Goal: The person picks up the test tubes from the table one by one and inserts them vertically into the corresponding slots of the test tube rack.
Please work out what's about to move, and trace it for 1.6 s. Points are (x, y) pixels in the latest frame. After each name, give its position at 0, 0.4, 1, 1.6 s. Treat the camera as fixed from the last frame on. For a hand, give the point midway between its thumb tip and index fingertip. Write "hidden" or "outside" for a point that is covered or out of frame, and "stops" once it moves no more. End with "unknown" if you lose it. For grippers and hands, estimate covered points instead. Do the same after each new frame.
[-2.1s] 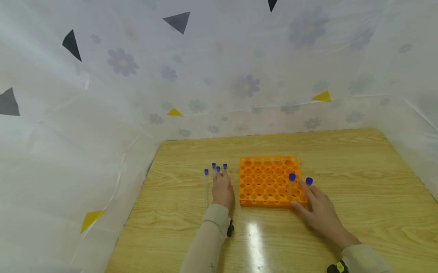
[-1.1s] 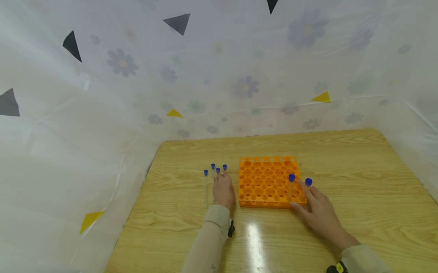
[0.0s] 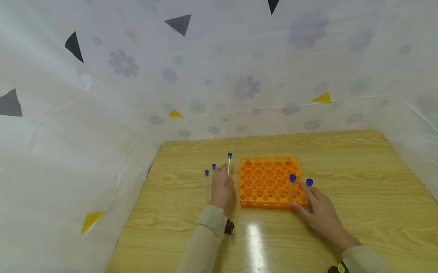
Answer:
clear test tube with blue cap: (228, 171) (232, 168) (239, 164) hidden
left hand: (230, 171) (233, 169) (242, 166) unknown

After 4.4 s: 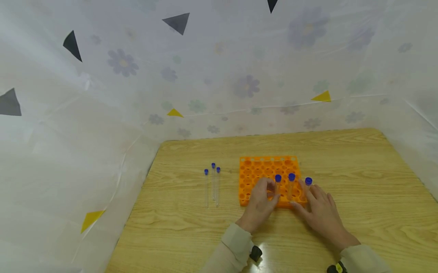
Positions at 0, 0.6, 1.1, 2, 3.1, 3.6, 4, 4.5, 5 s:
clear test tube with blue cap: (218, 187) (218, 187) (218, 187) (218, 187) (218, 187) (218, 179) (221, 180) (224, 180) (226, 178)
left hand: (280, 192) (280, 190) (273, 184) (224, 175) (223, 183) stops

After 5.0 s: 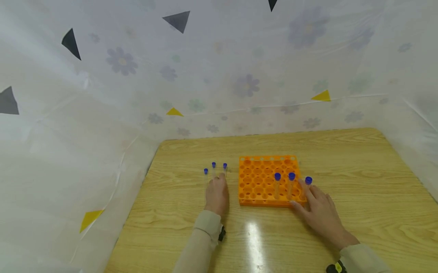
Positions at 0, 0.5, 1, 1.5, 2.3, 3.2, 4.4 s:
clear test tube with blue cap: (225, 176) (226, 171) (227, 166) (233, 165) (248, 174) (262, 180) (264, 189)
left hand: (225, 181) (226, 175) (228, 170) (235, 168) (253, 177) (267, 184) (268, 191)

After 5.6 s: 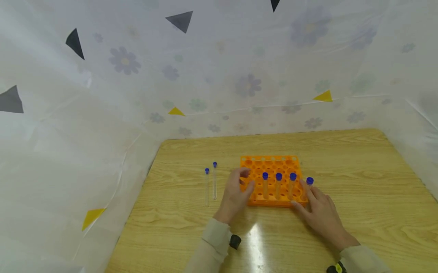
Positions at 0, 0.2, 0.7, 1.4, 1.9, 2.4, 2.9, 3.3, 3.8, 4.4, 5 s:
clear test tube with blue cap: (215, 182) (215, 182) (215, 182) (215, 182) (215, 173) (216, 174) (220, 175) (222, 176) (222, 178) (227, 173) (234, 167)
left hand: (254, 176) (243, 172) (224, 173) (219, 178) (220, 180) (220, 181) (222, 182) (221, 182) (222, 181) (227, 177) (235, 174)

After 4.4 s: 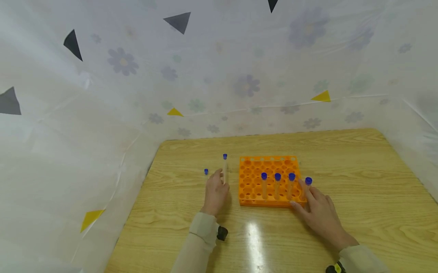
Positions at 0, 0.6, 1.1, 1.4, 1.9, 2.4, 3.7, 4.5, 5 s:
clear test tube with blue cap: (225, 174) (232, 168) (233, 164) (236, 163) (239, 167) (244, 169) (252, 181) (253, 187) (253, 188)
left hand: (226, 177) (234, 174) (236, 171) (239, 171) (245, 172) (250, 174) (256, 186) (256, 191) (256, 191)

